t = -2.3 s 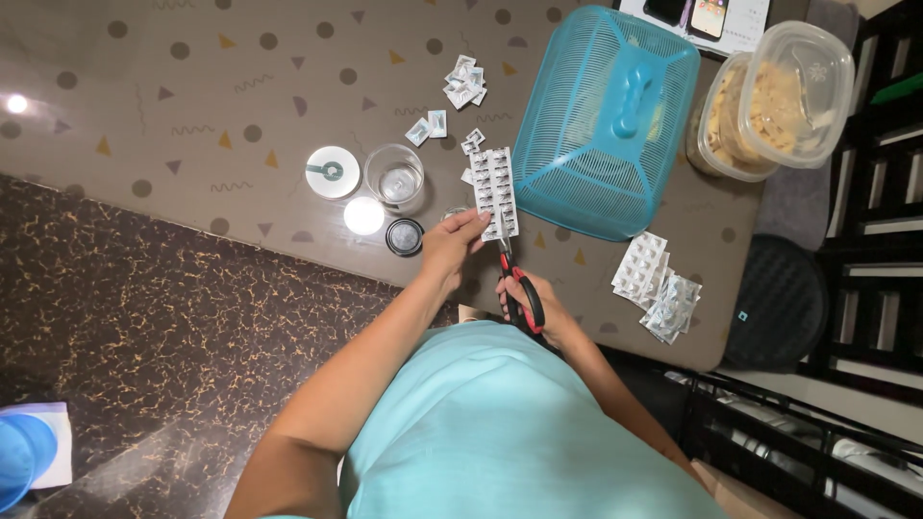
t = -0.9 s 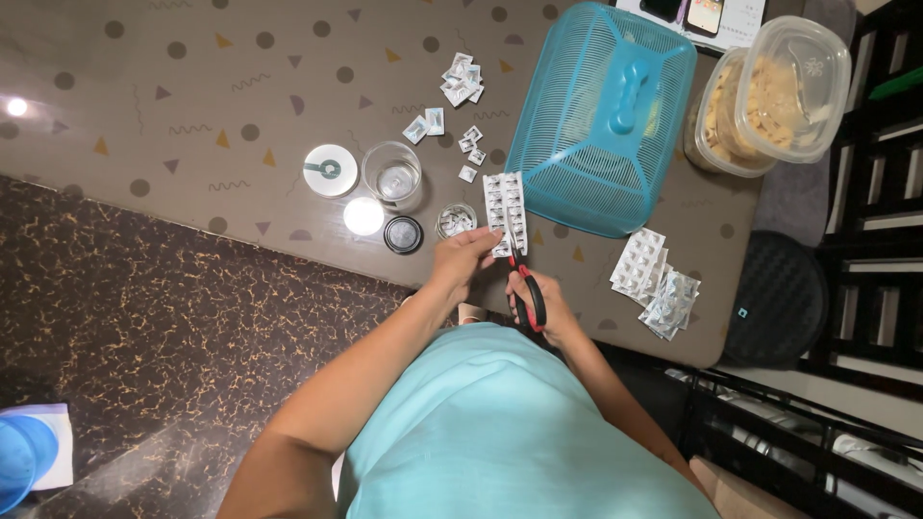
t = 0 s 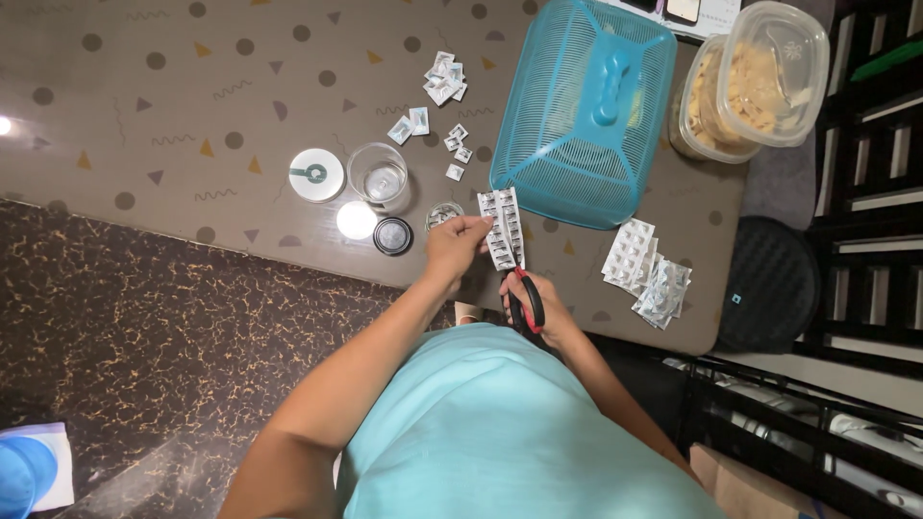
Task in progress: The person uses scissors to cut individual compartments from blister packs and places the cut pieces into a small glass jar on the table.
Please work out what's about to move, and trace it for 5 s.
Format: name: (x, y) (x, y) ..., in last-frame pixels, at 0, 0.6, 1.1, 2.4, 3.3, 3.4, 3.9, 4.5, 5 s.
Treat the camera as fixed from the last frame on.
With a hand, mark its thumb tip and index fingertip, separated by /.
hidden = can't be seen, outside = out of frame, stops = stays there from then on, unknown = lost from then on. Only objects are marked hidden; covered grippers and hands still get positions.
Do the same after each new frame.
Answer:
red and black scissors: (519, 278) (525, 278) (530, 282) (510, 225) (479, 264) (479, 264) (475, 261) stops
silver blister pack: (502, 228) (510, 243) (517, 247) (450, 255) (436, 236) stops
left hand: (488, 222)/(489, 225) (499, 240)/(501, 244) (509, 246)/(509, 250) (432, 264)/(428, 247) (419, 248)/(417, 238) (420, 248)/(418, 238) (418, 245)/(417, 235) (426, 241)/(424, 231) (428, 240)/(427, 231)
right hand: (512, 275)/(504, 292) (519, 275)/(509, 295) (522, 278)/(514, 299) (485, 247)/(494, 235) (473, 270)/(474, 288) (474, 270)/(475, 287) (468, 268)/(475, 286) stops

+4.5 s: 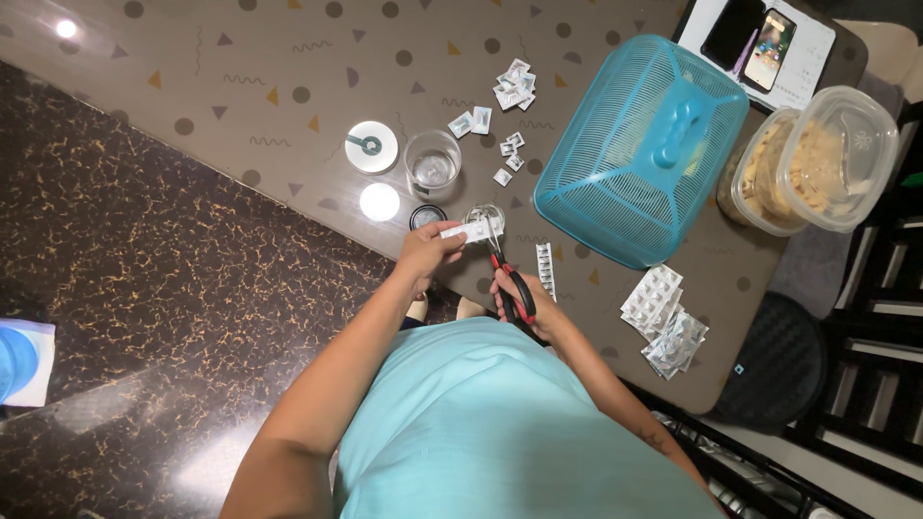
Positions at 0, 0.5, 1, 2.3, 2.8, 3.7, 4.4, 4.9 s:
red and black scissors: (503, 267) (504, 265) (506, 269) (507, 269) (501, 275) (502, 269) (576, 291) (580, 297)
silver blister pack: (470, 231) (466, 232) (468, 224) (468, 223) (475, 226) (478, 227) (494, 228) hidden
left hand: (462, 236)/(461, 227) (464, 236)/(464, 227) (466, 229)/(462, 219) (464, 230)/(465, 209) (473, 230)/(466, 220) (477, 231)/(475, 225) (495, 240)/(498, 225) (509, 295)/(512, 277)
right hand: (499, 271)/(495, 293) (500, 268)/(497, 291) (502, 274)/(496, 292) (500, 273)/(496, 293) (496, 281)/(491, 296) (494, 275)/(493, 295) (555, 301)/(570, 318) (572, 312)/(589, 311)

